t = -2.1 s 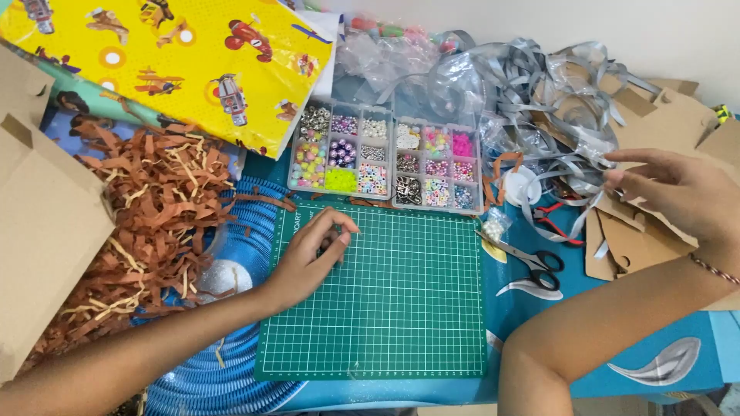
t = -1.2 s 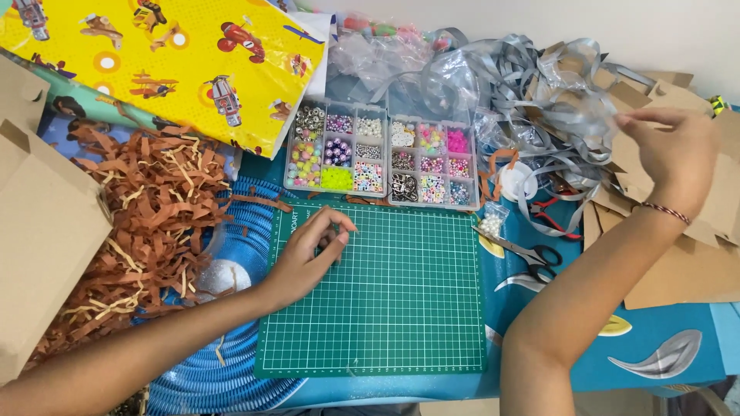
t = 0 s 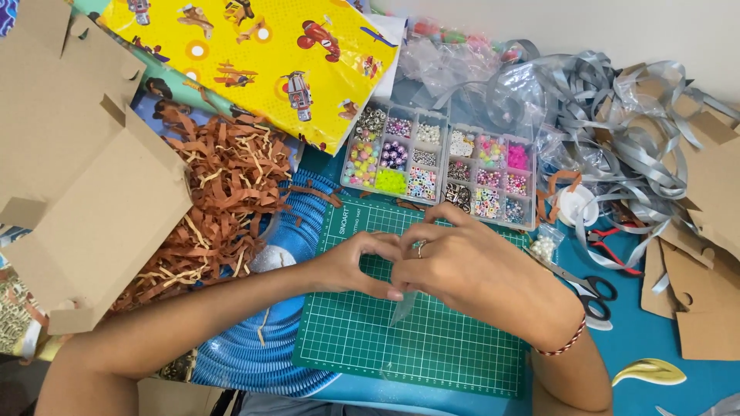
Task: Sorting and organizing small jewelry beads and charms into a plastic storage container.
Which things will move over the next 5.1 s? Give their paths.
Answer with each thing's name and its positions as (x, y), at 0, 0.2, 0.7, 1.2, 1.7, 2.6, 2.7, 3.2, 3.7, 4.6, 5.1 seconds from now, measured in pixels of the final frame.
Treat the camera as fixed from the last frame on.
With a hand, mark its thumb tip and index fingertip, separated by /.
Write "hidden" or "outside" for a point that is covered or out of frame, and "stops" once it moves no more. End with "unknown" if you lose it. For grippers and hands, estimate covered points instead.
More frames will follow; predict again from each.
small clear plastic bag: (404, 303) (403, 285) (407, 278) (409, 293) (407, 283) (401, 292) (400, 290) (405, 290) (403, 292) (399, 287) (391, 237)
left hand: (400, 295)/(414, 278) (399, 291)/(417, 267) (401, 291)/(416, 269) (403, 307)/(420, 276) (403, 301)/(417, 274) (400, 311)/(416, 285) (399, 311)/(416, 285) (401, 310)/(416, 286) (399, 312)/(414, 287) (398, 309)/(411, 284) (403, 253)/(403, 224)
right hand: (413, 282)/(409, 292) (419, 285)/(401, 289) (437, 298)/(403, 272) (416, 283)/(426, 299) (445, 306)/(417, 288) (373, 133)/(363, 125) (369, 138)/(361, 126) (406, 115)/(398, 109) (380, 122)/(376, 107) (369, 123)/(368, 117) (383, 133)/(381, 123)

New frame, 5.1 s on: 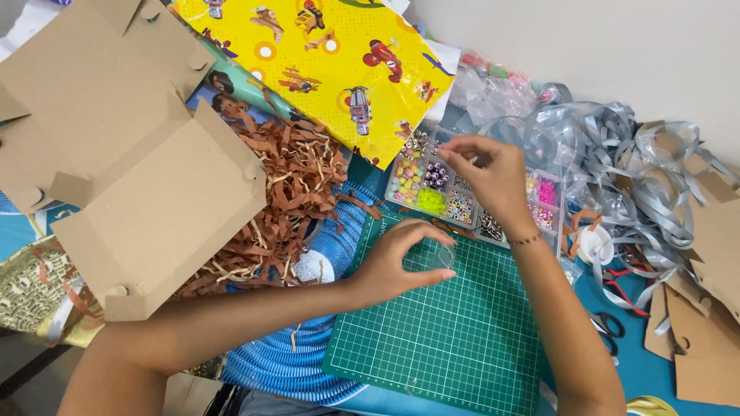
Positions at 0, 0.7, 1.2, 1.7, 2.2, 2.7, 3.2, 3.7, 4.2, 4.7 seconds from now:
small clear plastic bag: (439, 257) (435, 257) (437, 261) (440, 284) (439, 287) (436, 261) stops
silver metal bead: (438, 151) (451, 262) (452, 254) hidden hidden hidden hidden hidden hidden hidden
silver metal bead: hidden hidden hidden hidden hidden (434, 163) (454, 255) hidden hidden hidden
left hand: (451, 274)/(451, 245) (450, 277)/(451, 244) (449, 279)/(450, 246) (449, 308)/(456, 280) (450, 312)/(455, 282) (448, 281)/(451, 249) stops
right hand: (439, 156)/(439, 147) (460, 257)/(457, 255) (460, 252)/(454, 255) (430, 148)/(424, 145) (410, 140)/(409, 138) (438, 170)/(433, 159) (471, 261)/(457, 250) (463, 262)/(450, 248) (460, 266)/(442, 251) (464, 262)/(448, 253)

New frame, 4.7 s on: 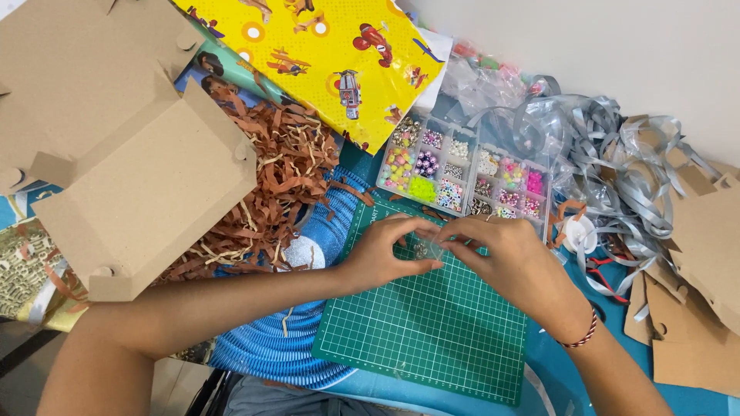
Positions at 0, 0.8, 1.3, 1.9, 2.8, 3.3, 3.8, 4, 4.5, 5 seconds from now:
right hand: (453, 247)/(438, 238) (406, 143)/(402, 140) (418, 145)/(414, 139) (401, 142)/(400, 137) (419, 152)/(416, 149) (424, 153)/(415, 148) (427, 151)/(414, 154) (422, 157)/(412, 151) (425, 154)/(415, 153) (426, 145)/(415, 147)

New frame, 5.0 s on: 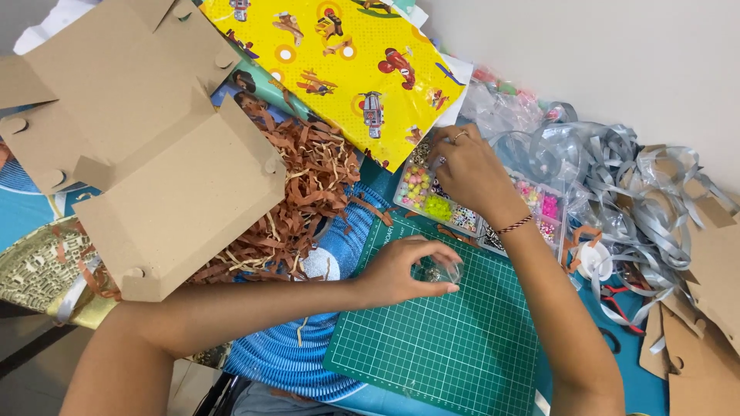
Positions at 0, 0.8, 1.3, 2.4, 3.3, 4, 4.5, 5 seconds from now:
right hand: (444, 165)/(433, 166) (447, 165)/(437, 165) (427, 172)/(423, 169) (427, 146)/(438, 172) (442, 137)/(439, 166) (427, 132)/(420, 167) (437, 203)/(436, 196) (445, 174)/(444, 178)

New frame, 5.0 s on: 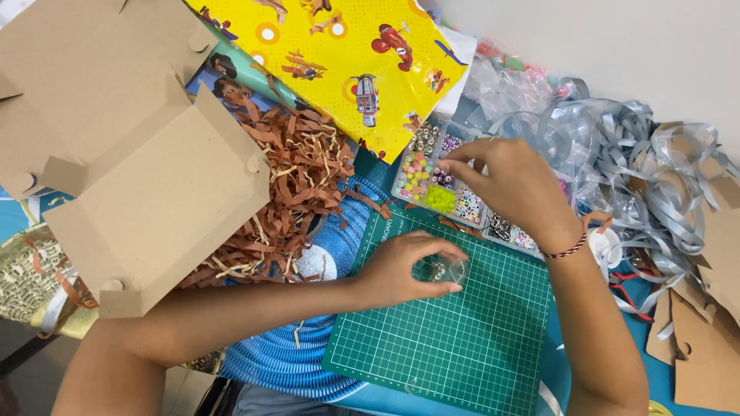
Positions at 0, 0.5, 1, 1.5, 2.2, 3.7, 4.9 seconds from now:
small clear plastic bag: (445, 270) (452, 274) (455, 265) (454, 267) (446, 250) (450, 251) (423, 217)
silver metal bead: hidden hidden hidden (428, 134) (463, 238) (438, 244) hidden
left hand: (456, 289)/(461, 259) (458, 293)/(472, 261) (459, 286)/(471, 247) (459, 287)/(471, 250) (449, 265)/(455, 236) (453, 269)/(456, 236) (426, 226)/(433, 204)
right hand: (446, 164)/(444, 168) (438, 139)/(432, 130) (428, 147)/(428, 139) (429, 138)/(424, 131) (472, 244)/(458, 230) (471, 261)/(450, 236) (427, 250)/(430, 247)

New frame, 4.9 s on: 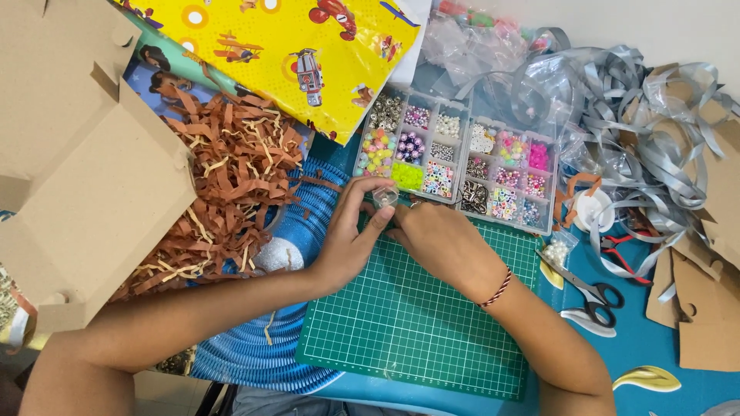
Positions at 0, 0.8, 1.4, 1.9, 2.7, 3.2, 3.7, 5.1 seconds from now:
small clear plastic bag: (385, 198) (385, 197) (386, 197) (387, 200) (381, 195) (370, 190) (388, 209) (394, 215)
left hand: (388, 207)/(394, 182) (390, 206)/(392, 181) (393, 207)/(395, 183) (393, 208)/(395, 186) (386, 204)/(392, 182) (364, 192)/(382, 177) (403, 219)/(402, 184) (413, 227)/(411, 192)
right hand: (398, 232)/(403, 228) (407, 256)/(405, 231) (408, 262)/(413, 262) (400, 256)/(406, 248) (403, 250)/(410, 249) (364, 252)/(362, 245) (414, 216)/(410, 214) (369, 122)/(369, 112)

